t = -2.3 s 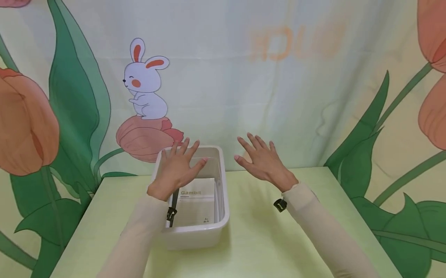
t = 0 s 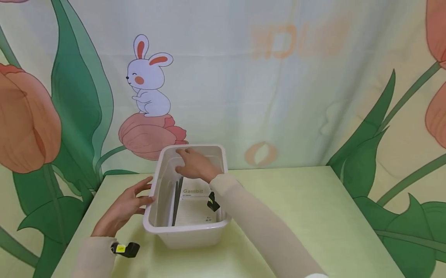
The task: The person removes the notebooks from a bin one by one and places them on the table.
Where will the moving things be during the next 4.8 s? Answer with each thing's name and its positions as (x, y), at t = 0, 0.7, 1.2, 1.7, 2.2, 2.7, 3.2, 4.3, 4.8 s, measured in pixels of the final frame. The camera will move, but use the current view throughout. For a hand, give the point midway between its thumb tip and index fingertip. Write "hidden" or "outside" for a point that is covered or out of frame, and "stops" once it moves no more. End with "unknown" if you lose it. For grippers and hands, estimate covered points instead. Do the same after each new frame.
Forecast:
white Gambit notebook: (194, 202) (194, 202) (193, 204) (192, 205) (192, 205) (192, 204) (194, 188) (253, 151) (275, 186)
right hand: (177, 156) (182, 176) unknown

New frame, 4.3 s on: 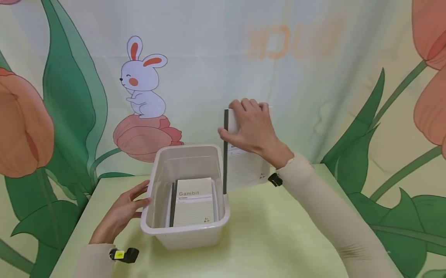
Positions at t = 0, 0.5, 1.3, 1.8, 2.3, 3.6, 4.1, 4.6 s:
white Gambit notebook: (248, 150) (271, 184) (254, 189) (253, 193) stops
right hand: (220, 123) (243, 157) (228, 164) (229, 166) (233, 157) (177, 151) (178, 169) (181, 178)

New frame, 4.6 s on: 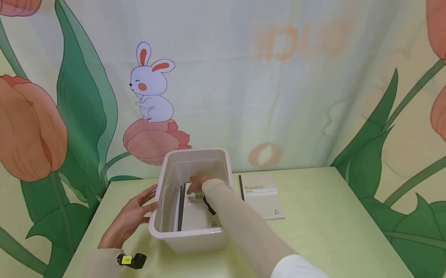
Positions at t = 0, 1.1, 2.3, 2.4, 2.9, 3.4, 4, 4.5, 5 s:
white Gambit notebook: (197, 208) (196, 210) (197, 199) (197, 197) (186, 172) (218, 154) (287, 182) (303, 195) (297, 191)
right hand: (188, 181) (189, 194) (174, 170) (174, 167) (167, 141) (206, 122) (266, 154) (276, 168) (270, 164)

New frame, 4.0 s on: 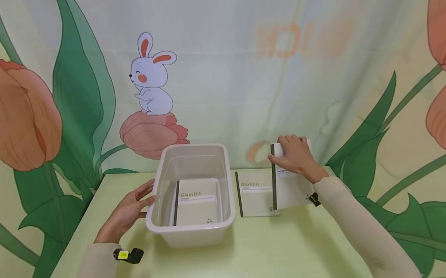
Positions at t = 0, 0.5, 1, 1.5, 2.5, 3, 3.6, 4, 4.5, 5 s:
white Gambit notebook: (293, 175) (303, 190) (298, 186) (302, 192) stops
right hand: (264, 151) (272, 165) (266, 162) (264, 158) (239, 136) (204, 141) (181, 159) (182, 171) (184, 183) (183, 187)

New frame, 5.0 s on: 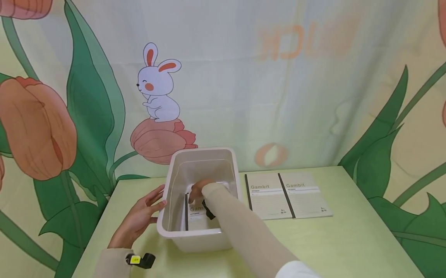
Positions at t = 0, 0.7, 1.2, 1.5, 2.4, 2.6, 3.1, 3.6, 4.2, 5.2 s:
white Gambit notebook: (201, 214) (205, 214) (205, 210) (205, 200) (226, 158) (250, 161) (291, 193) (288, 231) (284, 247) (286, 244)
right hand: (192, 191) (195, 192) (189, 188) (181, 169) (199, 127) (219, 130) (258, 163) (253, 193) (248, 208) (248, 163)

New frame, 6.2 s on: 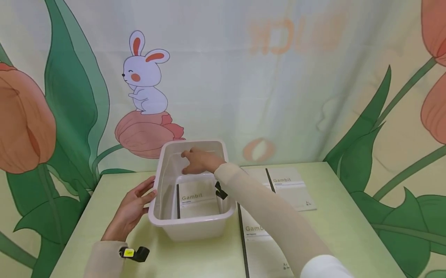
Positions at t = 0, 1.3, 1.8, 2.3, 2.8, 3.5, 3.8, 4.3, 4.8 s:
white Gambit notebook: (197, 201) (194, 204) (193, 202) (192, 198) (196, 188) (186, 166) (201, 156) (281, 178) (310, 222)
right hand: (182, 162) (187, 186) (186, 183) (182, 180) (176, 161) (168, 139) (186, 133) (253, 153) (276, 186)

